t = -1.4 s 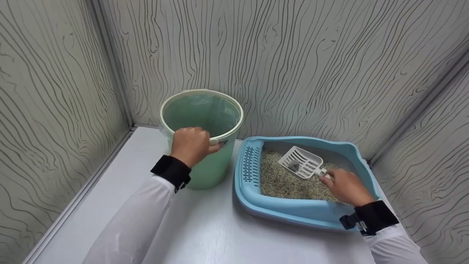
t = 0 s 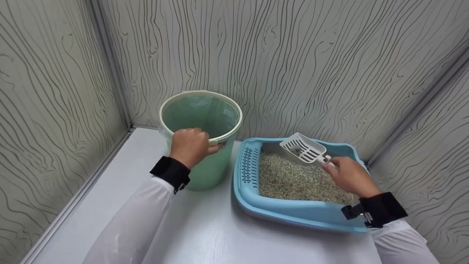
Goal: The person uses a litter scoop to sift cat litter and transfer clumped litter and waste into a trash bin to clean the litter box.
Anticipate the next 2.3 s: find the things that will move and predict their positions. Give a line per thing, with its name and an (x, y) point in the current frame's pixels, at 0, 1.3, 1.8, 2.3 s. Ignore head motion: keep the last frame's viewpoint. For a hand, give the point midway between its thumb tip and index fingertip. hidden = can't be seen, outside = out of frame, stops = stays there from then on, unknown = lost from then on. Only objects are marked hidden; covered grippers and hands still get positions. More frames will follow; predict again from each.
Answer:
white slotted litter scoop: (306, 150) (225, 100) (217, 106) (224, 101)
gray litter clump: (296, 151) (220, 108) hidden hidden
right hand: (330, 175) (252, 121) (246, 117) (249, 123)

